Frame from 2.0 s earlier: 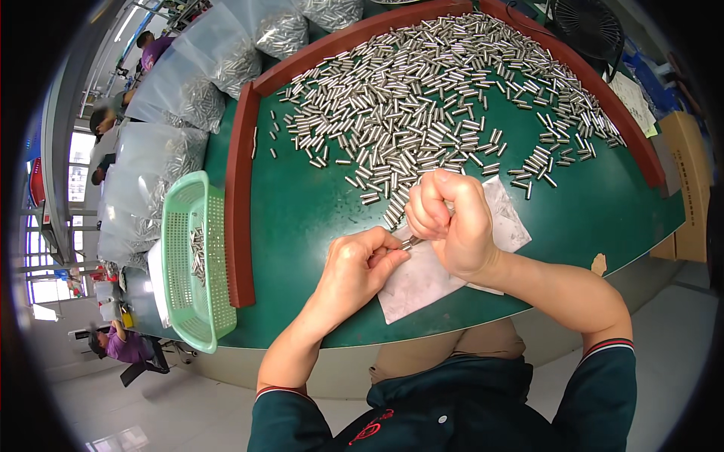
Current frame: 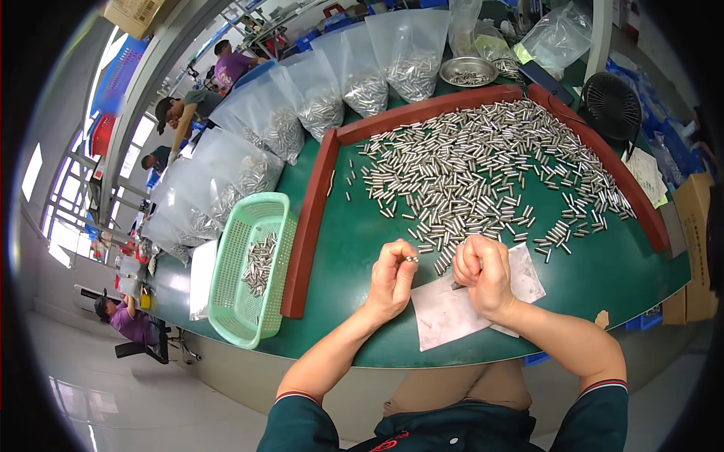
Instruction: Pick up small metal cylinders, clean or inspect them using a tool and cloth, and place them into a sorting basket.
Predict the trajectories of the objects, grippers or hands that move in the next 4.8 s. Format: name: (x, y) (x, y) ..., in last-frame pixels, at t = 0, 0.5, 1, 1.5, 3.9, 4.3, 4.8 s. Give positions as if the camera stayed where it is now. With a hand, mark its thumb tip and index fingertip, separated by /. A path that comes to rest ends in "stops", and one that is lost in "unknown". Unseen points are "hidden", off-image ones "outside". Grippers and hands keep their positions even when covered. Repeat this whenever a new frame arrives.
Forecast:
handful of small metal cylinders: (411, 259) (419, 255) (413, 254) (413, 255) (411, 243) (439, 294) (442, 296)
left hand: (411, 259)/(407, 258) (414, 249)/(428, 246) (406, 246)/(428, 242) (402, 246)/(418, 246) (413, 250)/(414, 245) (437, 299)/(433, 295) (437, 301)/(431, 296)

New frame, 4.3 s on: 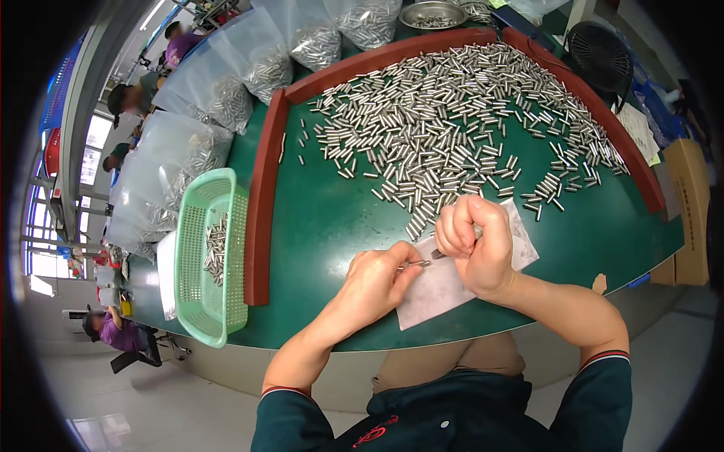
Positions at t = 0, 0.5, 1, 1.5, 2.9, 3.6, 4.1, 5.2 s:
handful of small metal cylinders: (416, 263) (421, 265) (419, 266) (394, 232) (339, 215) (361, 207) (373, 205) (427, 268)
left hand: (415, 270)/(410, 265) (415, 272)/(408, 267) (415, 272)/(408, 267) (392, 236)/(398, 232) (353, 194)/(357, 198) (364, 206)/(369, 202) (368, 206)/(379, 198) (422, 277)/(408, 273)
right hand: (468, 199)/(472, 241) (465, 205)/(467, 250) (458, 213)/(462, 255) (458, 210)/(466, 249) (459, 196)/(467, 235) (459, 191)/(468, 232) unknown

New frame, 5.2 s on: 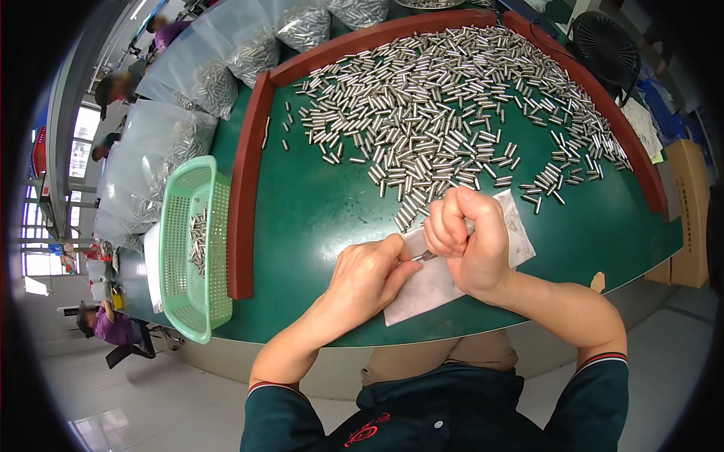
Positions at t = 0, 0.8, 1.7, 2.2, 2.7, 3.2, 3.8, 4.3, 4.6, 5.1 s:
handful of small metal cylinders: (415, 259) (376, 224) (364, 225) (357, 226) (376, 219) (386, 217) (396, 216) (383, 208) (375, 203) (362, 217)
left hand: (410, 268)/(395, 264) (377, 226)/(387, 226) (402, 230)/(378, 230) (380, 224)/(380, 226) (375, 217)/(381, 216) (363, 203)/(373, 224) (393, 223)/(381, 220) (376, 221)/(373, 219) (377, 209)/(382, 213) (383, 210)/(385, 208)

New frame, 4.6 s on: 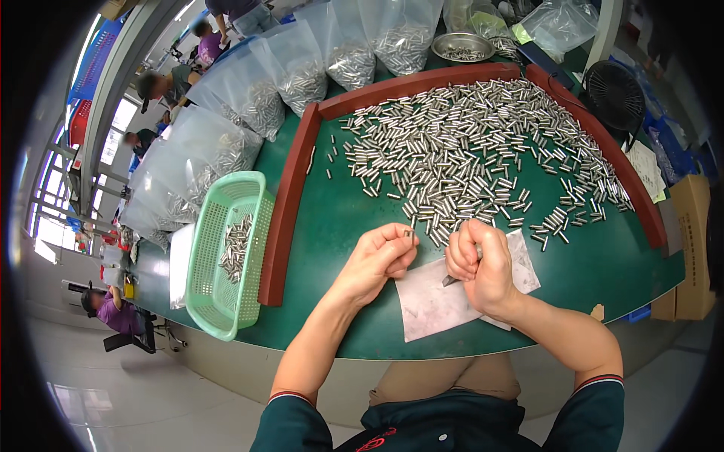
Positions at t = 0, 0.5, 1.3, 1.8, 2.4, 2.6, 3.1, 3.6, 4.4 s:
handful of small metal cylinders: (407, 234) (395, 245) (417, 263) (431, 275) (431, 273) (431, 273) (430, 272) (400, 259) (393, 251)
left hand: (409, 239)/(413, 243) (414, 241)/(415, 239) (417, 275)/(413, 270) (421, 281)/(415, 276) (421, 278)/(415, 275) (422, 278)/(414, 276) (420, 279)/(414, 275) (419, 266)/(416, 263) (389, 235)/(409, 240)

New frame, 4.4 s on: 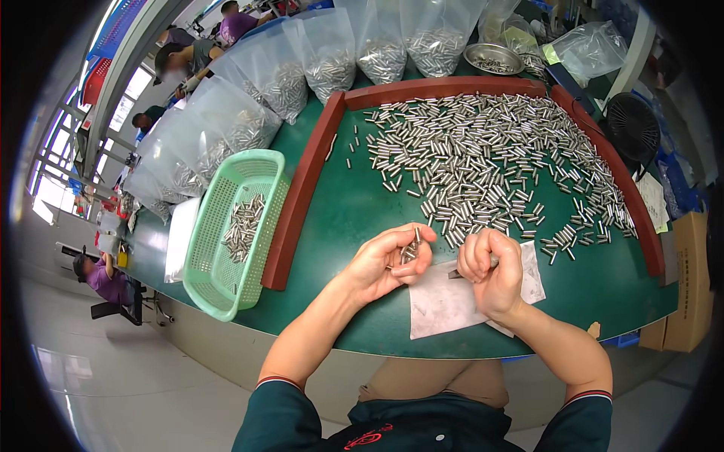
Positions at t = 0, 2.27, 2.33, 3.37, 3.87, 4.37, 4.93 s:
small metal scraping blade: (455, 275) (454, 273) (454, 274) (455, 273) (455, 274) (458, 274) (467, 266)
left hand: (408, 232)/(426, 239) (386, 241)/(407, 223) (386, 241)/(408, 226) (382, 248)/(404, 239) (414, 255)/(438, 245) (356, 279)/(378, 266) (245, 367)/(246, 360)
right hand: (488, 234)/(486, 268) (491, 231)/(490, 264) (491, 231)/(489, 265) (491, 229)/(489, 262) (493, 230)/(490, 263) (497, 228)/(494, 261) (508, 209)/(510, 244)

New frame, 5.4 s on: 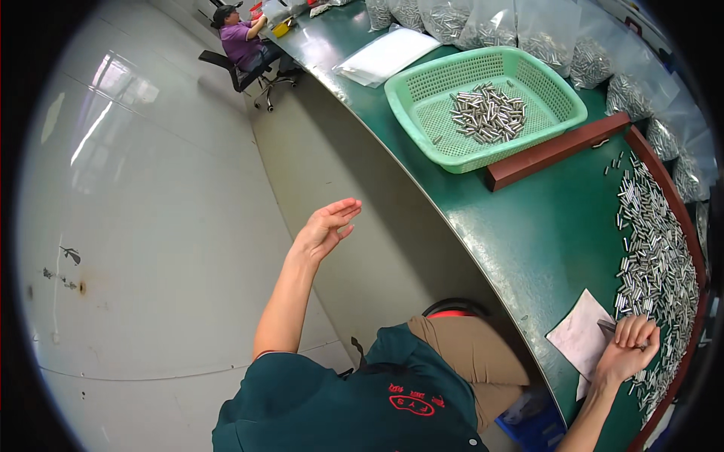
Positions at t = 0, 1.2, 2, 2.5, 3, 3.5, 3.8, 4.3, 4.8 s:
small metal scraping blade: (606, 325) (617, 331) (618, 331) (618, 331) (618, 332) (620, 334) hidden hidden hidden
left hand: (346, 221)/(352, 205) (611, 273)/(615, 270) (611, 262)/(618, 264) (613, 265)/(619, 271) (614, 276)/(618, 275) (628, 271)/(628, 268) (695, 236)/(693, 232) (699, 218)/(697, 217) (700, 214)/(704, 214)
right hand: (655, 326)/(639, 345) (637, 337)/(619, 352) unknown

